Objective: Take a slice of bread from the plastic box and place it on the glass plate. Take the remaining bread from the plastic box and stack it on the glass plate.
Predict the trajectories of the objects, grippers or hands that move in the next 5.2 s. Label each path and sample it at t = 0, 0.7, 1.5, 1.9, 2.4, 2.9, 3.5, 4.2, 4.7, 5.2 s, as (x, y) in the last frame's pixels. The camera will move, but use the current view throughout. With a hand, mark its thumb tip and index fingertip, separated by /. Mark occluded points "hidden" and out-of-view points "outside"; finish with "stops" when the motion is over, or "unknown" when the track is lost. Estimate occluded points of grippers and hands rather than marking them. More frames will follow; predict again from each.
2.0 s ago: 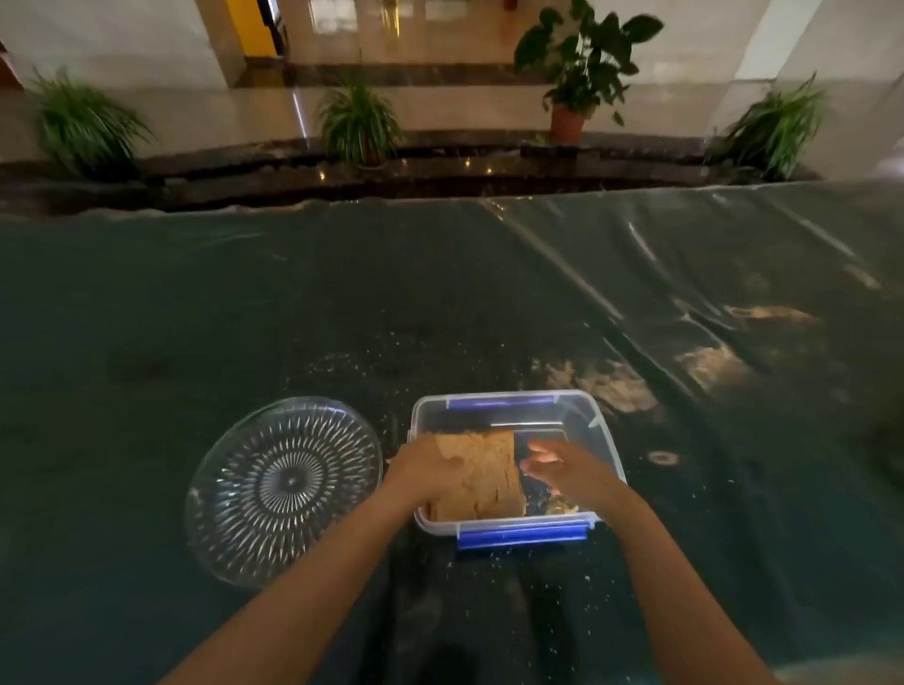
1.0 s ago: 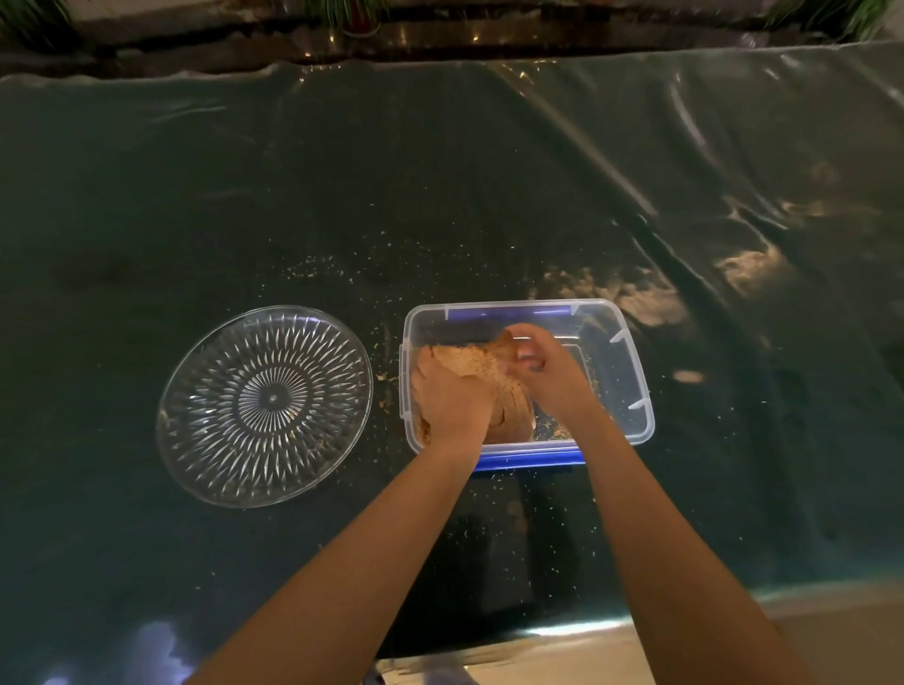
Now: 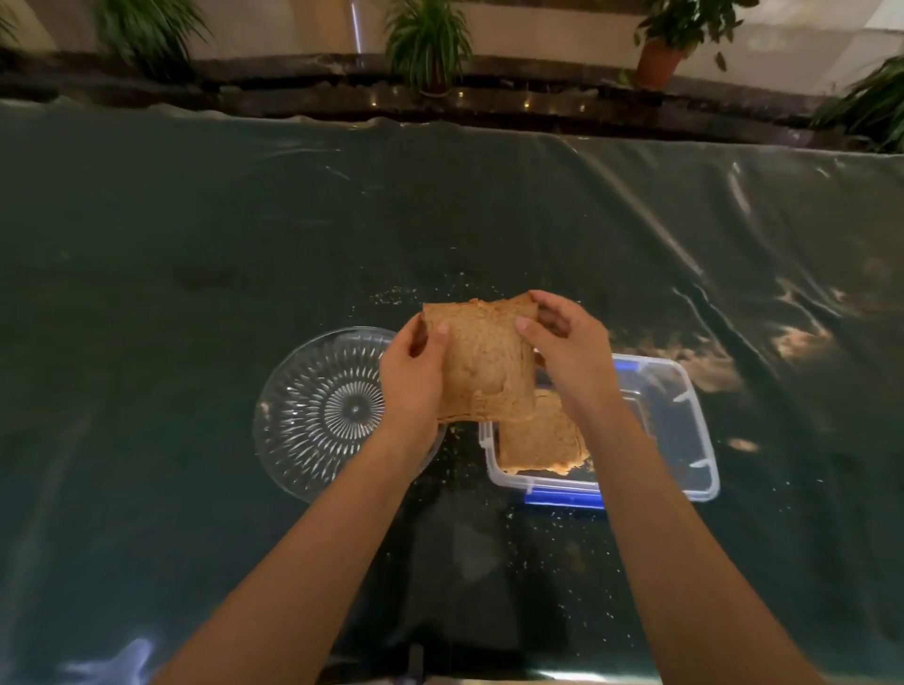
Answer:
brown sliced bread: (482, 359) (366, 378) (364, 381) (366, 356) stops
brown sliced bread: (540, 435) (540, 435) (540, 435) (540, 435) (540, 435) (542, 427) (571, 426) (520, 360) (376, 375) (357, 374)
left hand: (442, 323)/(433, 312) (327, 357)/(333, 343) (302, 367)/(315, 351) (357, 327)/(358, 303) (523, 358)/(520, 357) (547, 406)/(503, 399) (540, 405)/(529, 402) (483, 337)/(483, 318) (333, 369)/(344, 341) (318, 363)/(320, 344)
right hand: (519, 320)/(528, 292) (385, 343)/(397, 328) (388, 352)/(402, 328) (430, 331)/(438, 321) (584, 367)/(579, 367) (579, 404)/(574, 413) (594, 379)/(587, 403) (551, 330)/(556, 323) (404, 346)/(411, 343) (383, 350)/(389, 346)

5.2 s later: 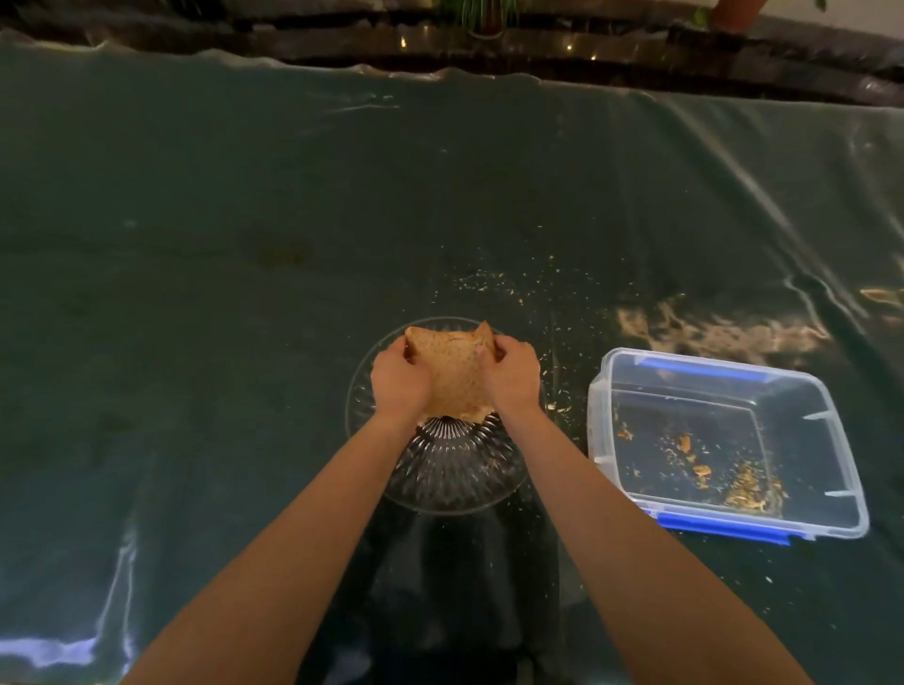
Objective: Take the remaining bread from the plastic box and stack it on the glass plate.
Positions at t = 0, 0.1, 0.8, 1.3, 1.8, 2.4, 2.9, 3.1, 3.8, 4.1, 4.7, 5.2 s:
brown sliced bread: (451, 371) (449, 373) (445, 375) (441, 385) (446, 395) (449, 423) (452, 428) (447, 431) (439, 447) (438, 448) (440, 453) (447, 460)
left hand: (414, 360)/(411, 337) (415, 363)/(415, 343) (423, 366)/(420, 341) (423, 380)/(426, 359) (420, 390)/(406, 365) (417, 417)/(409, 397) (419, 424)/(406, 394) (417, 425)/(404, 396) (409, 442)/(400, 405) (412, 451)/(398, 396) (418, 464)/(396, 406) (418, 447)/(393, 407)
right hand: (481, 347)/(484, 341) (479, 351)/(486, 341) (465, 361)/(484, 339) (469, 374)/(491, 346) (468, 379)/(487, 358) (474, 405)/(487, 383) (476, 414)/(495, 390) (477, 418)/(491, 392) (480, 437)/(495, 410) (479, 437)/(500, 410) (482, 440)/(501, 409) (483, 434)/(504, 402)

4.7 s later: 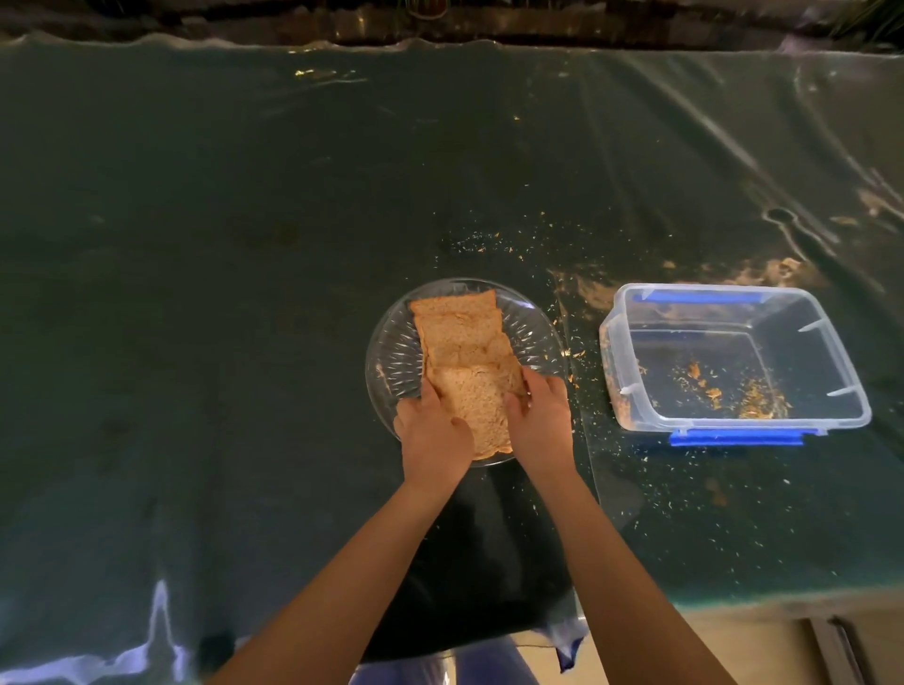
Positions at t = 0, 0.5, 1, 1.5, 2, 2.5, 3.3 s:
left hand: (453, 421)/(420, 369) (452, 404)/(417, 370) (460, 385)/(432, 345) (461, 394)/(431, 354) (457, 369)/(428, 333) (446, 404)/(424, 364) (440, 393)/(419, 354)
right hand: (512, 389)/(524, 359) (512, 384)/(526, 352) (492, 367)/(502, 337) (497, 372)/(507, 341) (489, 352)/(503, 324) (502, 385)/(522, 347) (509, 389)/(530, 349)

